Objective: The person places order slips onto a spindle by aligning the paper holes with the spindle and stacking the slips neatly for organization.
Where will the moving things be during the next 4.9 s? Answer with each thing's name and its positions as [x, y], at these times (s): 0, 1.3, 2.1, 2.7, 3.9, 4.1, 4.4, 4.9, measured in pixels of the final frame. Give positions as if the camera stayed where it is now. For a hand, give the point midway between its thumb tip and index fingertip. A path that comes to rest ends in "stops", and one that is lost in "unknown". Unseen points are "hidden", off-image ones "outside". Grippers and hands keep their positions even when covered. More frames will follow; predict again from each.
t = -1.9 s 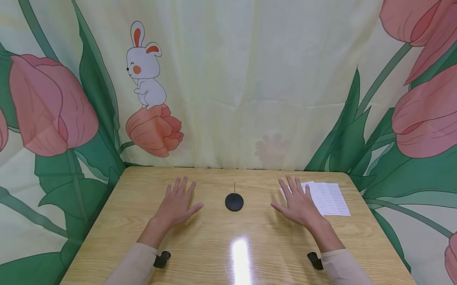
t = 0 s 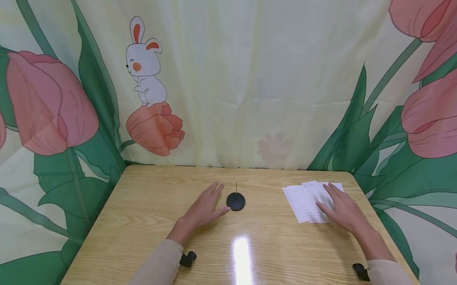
white printed order slip: [336, 189] [336, 189] [336, 197] [336, 196] [344, 186] [340, 183] [335, 181] [322, 178]
left hand: [228, 196] [237, 197] [239, 201] [239, 202] [238, 200] [238, 199] [236, 195] [233, 188]
right hand: [324, 195] [352, 202] [352, 207] [352, 208] [362, 194] [358, 192] [353, 189] [339, 185]

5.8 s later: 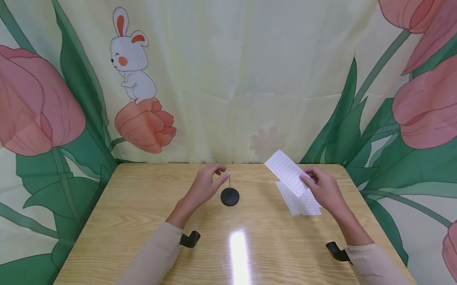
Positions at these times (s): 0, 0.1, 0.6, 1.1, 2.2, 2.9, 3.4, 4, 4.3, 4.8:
white printed order slip: [288, 173] [284, 172] [269, 175] [257, 177] [250, 178] stops
right hand: [305, 176] [302, 176] [286, 177] [273, 178] [265, 178] stops

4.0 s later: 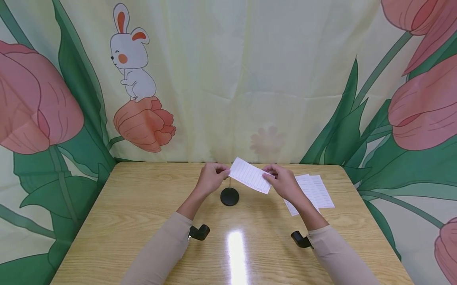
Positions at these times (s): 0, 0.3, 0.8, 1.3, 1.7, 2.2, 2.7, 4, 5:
white printed order slip: [251, 176] [251, 176] [250, 177] [250, 178] [250, 177] [250, 180] [249, 185] [245, 201] [244, 207]
left hand: [231, 172] [232, 172] [232, 173] [232, 173] [231, 173] [231, 175] [232, 176] [232, 187] [232, 190]
right hand: [265, 175] [265, 175] [265, 177] [265, 178] [264, 178] [264, 179] [263, 186] [258, 207] [257, 211]

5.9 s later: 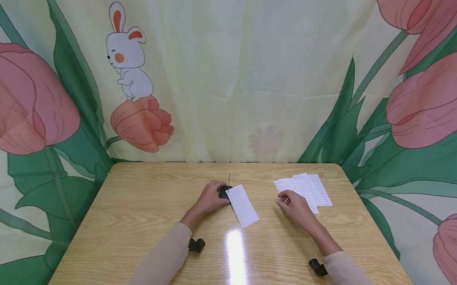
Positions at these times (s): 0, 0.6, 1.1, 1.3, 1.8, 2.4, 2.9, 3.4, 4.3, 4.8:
white printed order slip: [318, 190] [318, 190] [318, 190] [318, 190] [318, 190] [316, 190] [318, 189] [323, 187] [329, 182] [318, 182]
right hand: [281, 201] [306, 193] [324, 193] [328, 193] [331, 195] [330, 197] [333, 196] [337, 193] [345, 187] [333, 187]

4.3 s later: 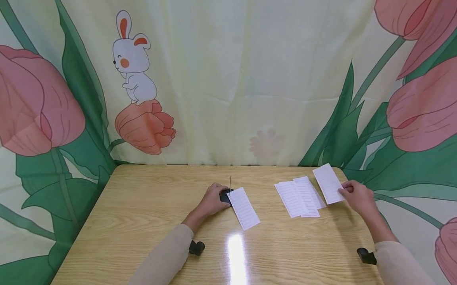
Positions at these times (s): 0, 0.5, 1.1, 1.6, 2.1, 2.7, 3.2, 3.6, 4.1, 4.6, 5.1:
white printed order slip: [329, 184] [318, 183] [303, 182] [289, 181] [272, 182] [256, 184] [250, 185] stops
left hand: [232, 197] [232, 194] [230, 184] [230, 177] [233, 171] [238, 170] [234, 170] stops
right hand: [346, 190] [334, 190] [320, 187] [306, 185] [288, 185] [272, 187] [265, 187] [265, 182] stops

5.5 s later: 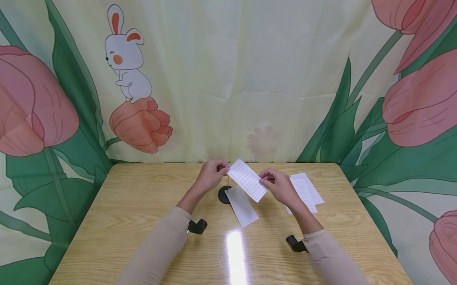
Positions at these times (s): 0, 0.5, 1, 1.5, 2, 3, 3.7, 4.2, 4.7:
white printed order slip: [248, 180] [248, 182] [247, 184] [246, 190] [245, 195] [243, 204] stops
left hand: [231, 170] [231, 171] [231, 172] [232, 176] [231, 180] [232, 189] [231, 189] [229, 190] [230, 194]
right hand: [262, 181] [262, 182] [262, 185] [259, 193] [256, 200] [254, 208] [256, 210] [275, 203] [299, 194]

